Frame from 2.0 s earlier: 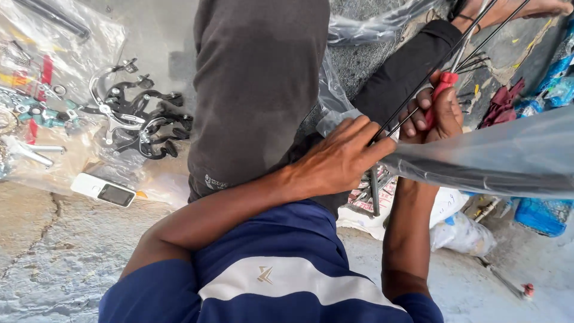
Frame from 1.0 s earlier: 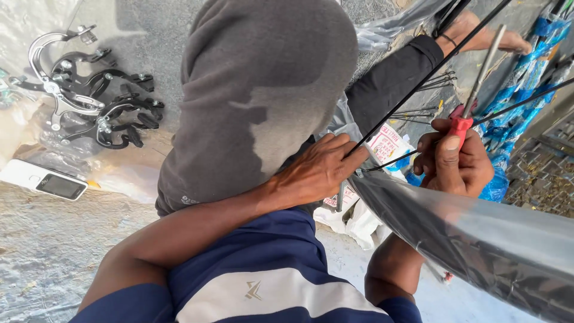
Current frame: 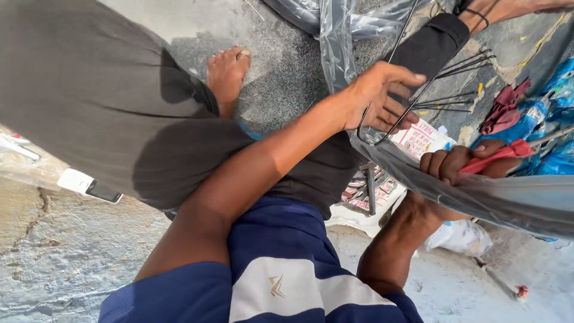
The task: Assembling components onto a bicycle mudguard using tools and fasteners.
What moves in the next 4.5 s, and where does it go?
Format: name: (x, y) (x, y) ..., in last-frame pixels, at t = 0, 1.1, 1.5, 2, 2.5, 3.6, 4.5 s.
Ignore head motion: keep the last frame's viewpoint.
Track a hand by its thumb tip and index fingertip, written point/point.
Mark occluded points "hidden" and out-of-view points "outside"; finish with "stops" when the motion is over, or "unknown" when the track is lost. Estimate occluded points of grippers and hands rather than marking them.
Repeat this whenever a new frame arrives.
plastic-wrapped black mudguard with wire stays: (404, 170) (407, 188) (407, 174) (403, 174) (409, 171) (419, 58) (426, 71)
red-handled screwdriver: (525, 147) (497, 163) (522, 148) (506, 142) (525, 136) (411, 151) (407, 158)
left hand: (417, 79)/(407, 96) (392, 107)/(416, 68) (405, 77)/(398, 59) (407, 93)/(440, 65) (389, 70)/(380, 45) (434, 78)/(432, 57) (425, 91)/(421, 77)
right hand: (512, 173)/(473, 161) (498, 182)/(467, 169) (518, 174)/(481, 161) (505, 161)/(469, 153) (527, 160)/(486, 150) (400, 160)/(422, 151) (426, 166)/(405, 160)

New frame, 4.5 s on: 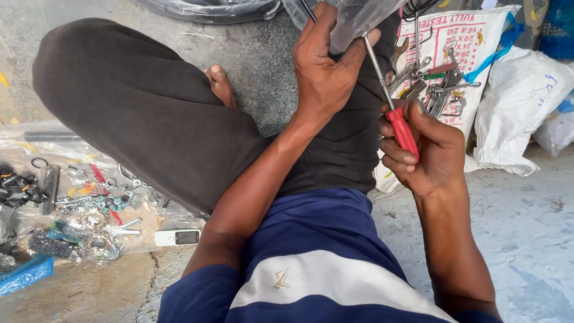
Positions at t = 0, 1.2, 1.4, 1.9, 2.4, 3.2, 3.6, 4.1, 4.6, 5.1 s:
plastic-wrapped black mudguard with wire stays: (359, 16) (353, 20) stops
red-handled screwdriver: (392, 109) (385, 109) (379, 107) (380, 108) (375, 106) (374, 106) (372, 107) (376, 105) (372, 107) (375, 113)
left hand: (371, 35)/(357, 25) (355, 39)/(343, 3) (348, 36)/outside (354, 38)/(344, 4) (351, 34)/outside (346, 41)/(336, 1) (344, 42)/outside (348, 44)/outside (345, 41)/outside (344, 44)/outside
right hand: (415, 108)/(393, 112) (374, 119)/(385, 98) (369, 115)/(382, 97) (384, 108)/(372, 96) (379, 110)/(373, 101) (363, 110)/(375, 92) (367, 116)/(367, 102) (368, 112)/(381, 93) (365, 116)/(375, 98) (386, 117)/(369, 110)

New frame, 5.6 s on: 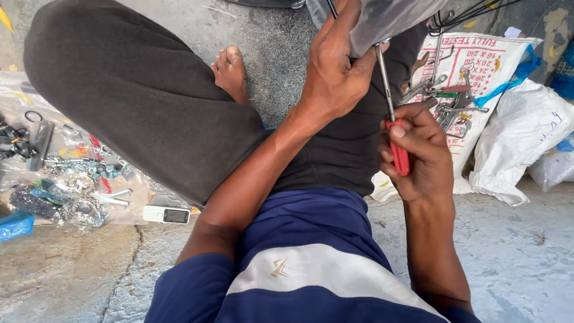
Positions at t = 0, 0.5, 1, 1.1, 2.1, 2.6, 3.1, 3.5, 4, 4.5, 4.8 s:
plastic-wrapped black mudguard with wire stays: (390, 16) (389, 17) (389, 15) (389, 16) (406, 21) (384, 23) (389, 25) (401, 28) (406, 24) (401, 21) (405, 25)
red-handled screwdriver: (393, 118) (391, 122) (390, 120) (392, 122) (390, 129) (392, 127) (393, 130) (400, 135) (397, 134) stops
left hand: (378, 42)/outside (381, 42)/(377, 5) (374, 42)/outside (377, 42)/outside (375, 58)/(373, 38) (391, 49)/(374, 12) (389, 52)/(369, 39) (401, 56)/(381, 42) (389, 48)/(376, 46) (396, 49)/(372, 48) (396, 53)/(373, 45)
right hand: (399, 128)/(390, 116) (394, 131)/(387, 123) (386, 136)/(390, 119) (385, 130)/(394, 114) (415, 122)/(389, 117) (383, 136)/(398, 124) (391, 136)/(407, 121) (396, 141)/(397, 135) (389, 145)/(396, 132) (396, 140)/(397, 129) (413, 134)/(397, 123)

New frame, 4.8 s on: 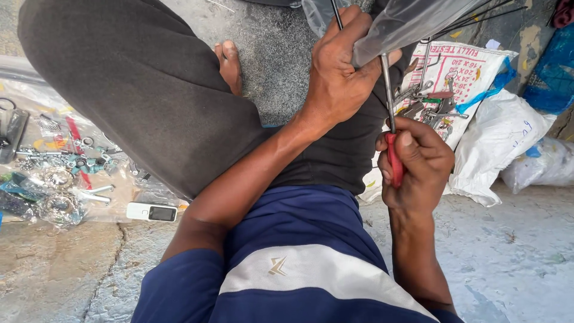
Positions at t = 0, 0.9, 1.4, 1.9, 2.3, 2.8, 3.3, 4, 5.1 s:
plastic-wrapped black mudguard with wire stays: (408, 22) outside outside outside outside outside hidden hidden hidden
red-handled screwdriver: (392, 132) (278, 83) (285, 99) stops
plastic-wrapped black mudguard: hidden outside outside outside outside outside outside outside (356, 31)
plastic-wrapped black mudguard: hidden outside outside (318, 18) outside stops
brown-handled metal awl: hidden (405, 168) (405, 168) (405, 168) (405, 168) (405, 168) (405, 168) (382, 161) (383, 115)
right hand: (408, 131)/(393, 120) (279, 84)/(284, 81) (271, 38)/outside (249, 30)/(244, 9) (301, 39)/(307, 18) (326, 62)/(340, 20) (347, 91)/(361, 65) (391, 154)/(390, 155) (403, 141)/(415, 123)

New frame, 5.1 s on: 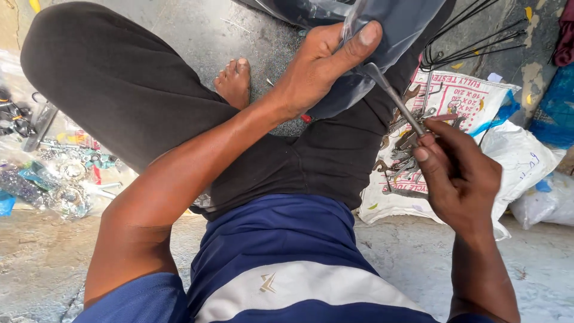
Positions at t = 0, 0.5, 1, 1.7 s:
plastic-wrapped black mudguard: (390, 36) (402, 35) (411, 39) (328, 37)
brown-handled metal awl: (413, 121) (408, 122) (404, 124) (396, 159)
left hand: (370, 34)/(359, 69) (369, 34)/(368, 71) (387, 32)/(389, 65) outside
right hand: (432, 149)/(445, 131) (428, 143)/(435, 123) (428, 143)/(438, 118) (396, 154)/(404, 154)

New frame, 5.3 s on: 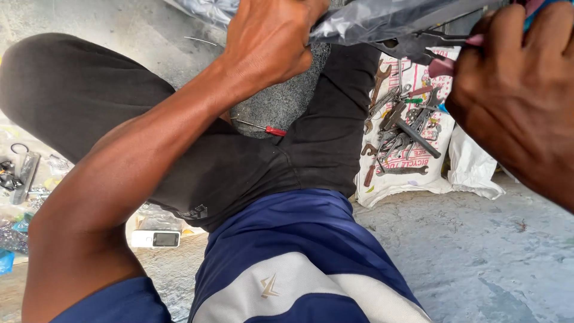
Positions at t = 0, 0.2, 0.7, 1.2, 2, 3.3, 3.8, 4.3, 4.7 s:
plastic-wrapped black mudguard: (386, 20) (366, 13) outside outside outside (332, 21) (254, 58) (238, 42) (239, 33)
pink-handled pliers: (439, 50) (458, 31) (468, 21) (489, 35) (465, 32) outside (397, 54) hidden hidden
left hand: (296, 38)/(325, 8) (294, 42)/(325, 7) (308, 28)/outside (312, 40)/outside (333, 68)/(331, 53) (276, 146)/(278, 118) (276, 109)/(274, 92) (263, 104)/(261, 92) (264, 104)/(262, 94)
right hand: (485, 75)/(515, 59) (497, 67)/(521, 46) (498, 53)/(507, 19) (513, 57)/outside (473, 45)/(475, 11) outside (381, 66)/(383, 73) (404, 52)/(409, 45) (248, 121)/(251, 119)

